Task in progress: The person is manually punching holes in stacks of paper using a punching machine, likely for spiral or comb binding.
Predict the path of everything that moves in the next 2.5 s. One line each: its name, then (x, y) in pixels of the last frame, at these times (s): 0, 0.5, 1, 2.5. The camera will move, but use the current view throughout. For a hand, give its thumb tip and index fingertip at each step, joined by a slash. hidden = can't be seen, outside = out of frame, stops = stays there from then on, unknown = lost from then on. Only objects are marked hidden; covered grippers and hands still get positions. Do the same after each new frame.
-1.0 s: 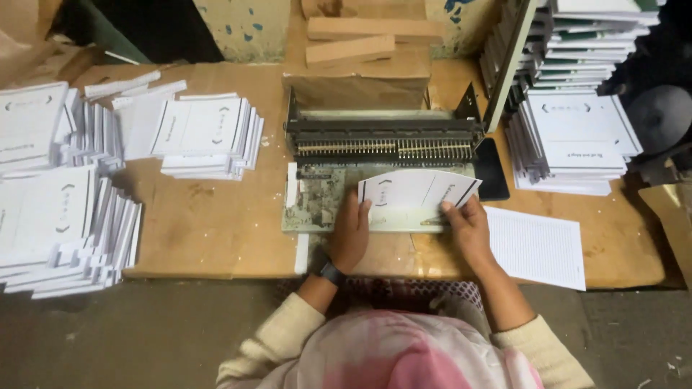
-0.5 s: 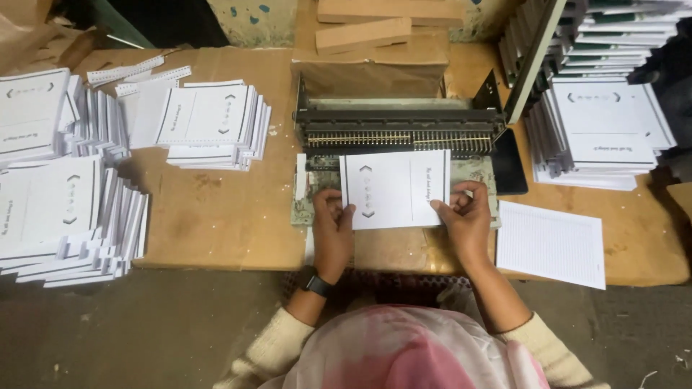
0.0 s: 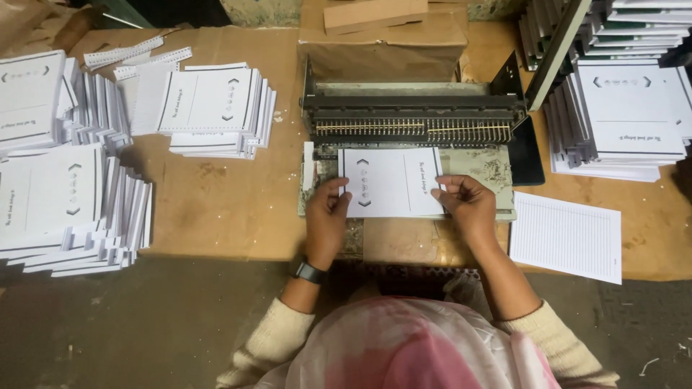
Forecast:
white paper stack with printed cover: (390, 182) (385, 171) (379, 167) (371, 166)
left hand: (346, 195)/(346, 181) (338, 176)/(340, 165) (361, 183)/(363, 175) (378, 191)/(378, 181)
right hand: (431, 195)/(439, 182) (425, 181)/(432, 169) (417, 169)/(424, 160) unknown

